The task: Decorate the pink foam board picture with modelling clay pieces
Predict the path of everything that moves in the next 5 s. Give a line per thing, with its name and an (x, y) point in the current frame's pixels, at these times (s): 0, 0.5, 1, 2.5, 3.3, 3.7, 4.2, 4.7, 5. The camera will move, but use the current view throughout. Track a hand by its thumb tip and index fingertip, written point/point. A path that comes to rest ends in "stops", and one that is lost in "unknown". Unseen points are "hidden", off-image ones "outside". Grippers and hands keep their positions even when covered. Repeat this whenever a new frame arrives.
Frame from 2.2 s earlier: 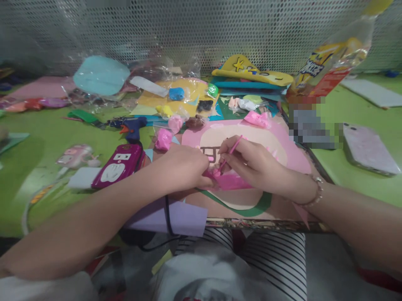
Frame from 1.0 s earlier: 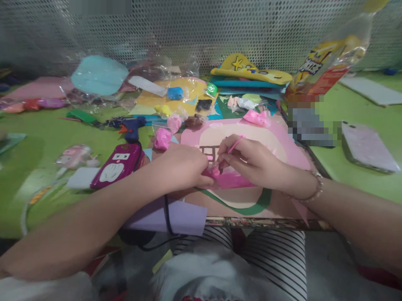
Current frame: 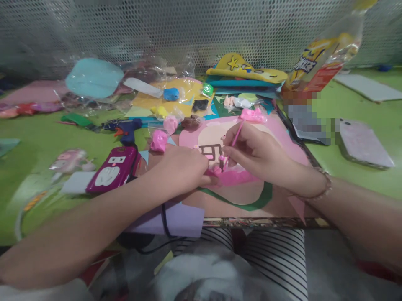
thin pink clay modelling tool: (233, 144) (236, 154) (237, 159) (239, 153) (237, 150) (241, 151) (237, 154) (235, 157) (240, 152)
left hand: (218, 180)/(196, 173) (212, 180)/(196, 176) (214, 179)/(197, 177) (211, 180)/(198, 178) (213, 179)/(198, 178) (212, 180)/(197, 178) (209, 178)/(196, 177) (207, 178)/(195, 177) (212, 180)/(197, 178)
right hand: (224, 149)/(230, 148) (224, 159)/(233, 157) (228, 161)/(236, 163) (229, 157)/(237, 155) (226, 155)/(236, 151) (226, 155)/(232, 152) (226, 159)/(229, 157) (226, 161)/(228, 159) (225, 158)/(228, 155)

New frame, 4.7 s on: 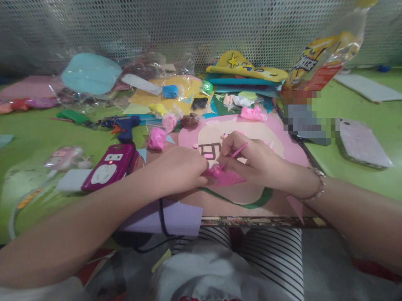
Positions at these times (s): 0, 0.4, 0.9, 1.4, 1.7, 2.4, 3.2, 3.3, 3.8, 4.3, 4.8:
thin pink clay modelling tool: (234, 156) (240, 151) (233, 152) (225, 154) (220, 157) (219, 161) (217, 166) (217, 165) (221, 154) (230, 150) (229, 163)
right hand: (225, 160)/(227, 158) (224, 157)/(227, 154) (221, 158)/(220, 159) (226, 159)/(212, 165) (221, 164)/(212, 168) (220, 166)/(209, 174) (224, 166)/(209, 176) (224, 165)/(209, 175) (221, 162)/(211, 165) (225, 157)/(222, 163) (227, 165)/(222, 175)

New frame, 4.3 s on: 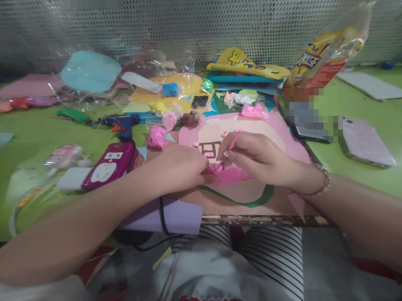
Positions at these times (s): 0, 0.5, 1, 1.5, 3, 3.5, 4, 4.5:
thin pink clay modelling tool: (231, 148) (230, 161) (228, 151) (227, 148) (231, 143) (230, 142) (231, 140) (233, 135)
right hand: (226, 155)/(222, 162) (227, 163)/(222, 173) (226, 157)/(217, 163) (224, 156)/(217, 161) (225, 149)/(224, 149) (222, 148)/(222, 147) (223, 142)/(224, 136) (222, 138)/(229, 137)

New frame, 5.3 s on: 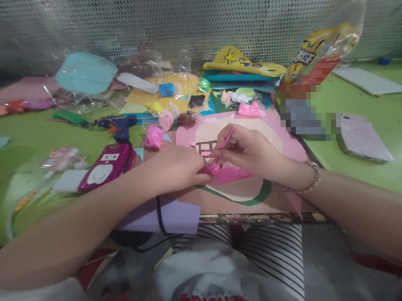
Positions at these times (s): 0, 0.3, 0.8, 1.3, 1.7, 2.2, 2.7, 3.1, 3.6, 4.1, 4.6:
thin pink clay modelling tool: (224, 145) (223, 145) (223, 144) (224, 154) (237, 167) (231, 151) (230, 152) (230, 154) (233, 156) (231, 153) (236, 163)
right hand: (215, 156)/(220, 152) (215, 152)/(219, 149) (215, 151)/(218, 151) (218, 158)/(212, 162) (224, 168)/(213, 174) (223, 155)/(214, 159) (224, 157)/(213, 159) (223, 157)/(213, 160) (224, 160)/(214, 164) (223, 156)/(215, 158) (221, 165)/(215, 166)

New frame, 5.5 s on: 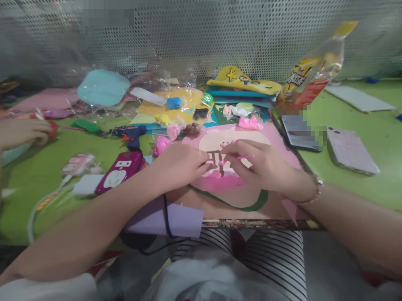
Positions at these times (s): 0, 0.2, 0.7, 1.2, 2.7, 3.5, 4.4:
yellow clay in clear plastic bag: (163, 119) (163, 119) (163, 119) (161, 117) (214, 137) (201, 142) (210, 143)
left hand: (213, 164)/(199, 168) (196, 137)/(188, 148) (133, 108)/(147, 105) (153, 128)/(168, 116) (229, 152)/(221, 127) (211, 163)/(205, 136) (219, 157)/(216, 136)
right hand: (230, 158)/(222, 158) (232, 152)/(225, 151) (235, 148)/(227, 148) (242, 148)/(233, 153) (232, 136)/(232, 138) (220, 177)/(225, 173) (232, 138)/(228, 142)

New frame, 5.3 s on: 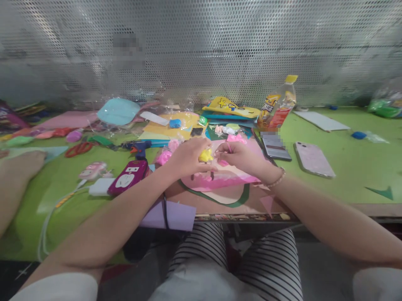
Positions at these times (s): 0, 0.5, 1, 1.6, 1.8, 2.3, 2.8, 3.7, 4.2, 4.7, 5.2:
yellow clay in clear plastic bag: (206, 156) (207, 157) (211, 157) (210, 157) (211, 157) (211, 158) (216, 142) (216, 150) (214, 151) (214, 154) (212, 154)
left hand: (216, 170)/(211, 149) (220, 173)/(211, 153) (226, 175)/(219, 148) (226, 177)/(219, 146) (226, 177)/(220, 147) (226, 179)/(220, 150) (220, 157)/(212, 151) (209, 150)/(203, 157) (219, 161)/(216, 148) (220, 162)/(218, 150) (218, 160)/(214, 154)
right hand: (216, 155)/(222, 160) (214, 155)/(224, 159) (219, 145)/(226, 160) (221, 144)/(227, 160) (221, 144)/(227, 161) (225, 153)/(227, 161) (228, 147)/(227, 154) (229, 148)/(230, 153) (226, 146)/(228, 146) (223, 151)/(222, 153) (224, 149)/(224, 153)

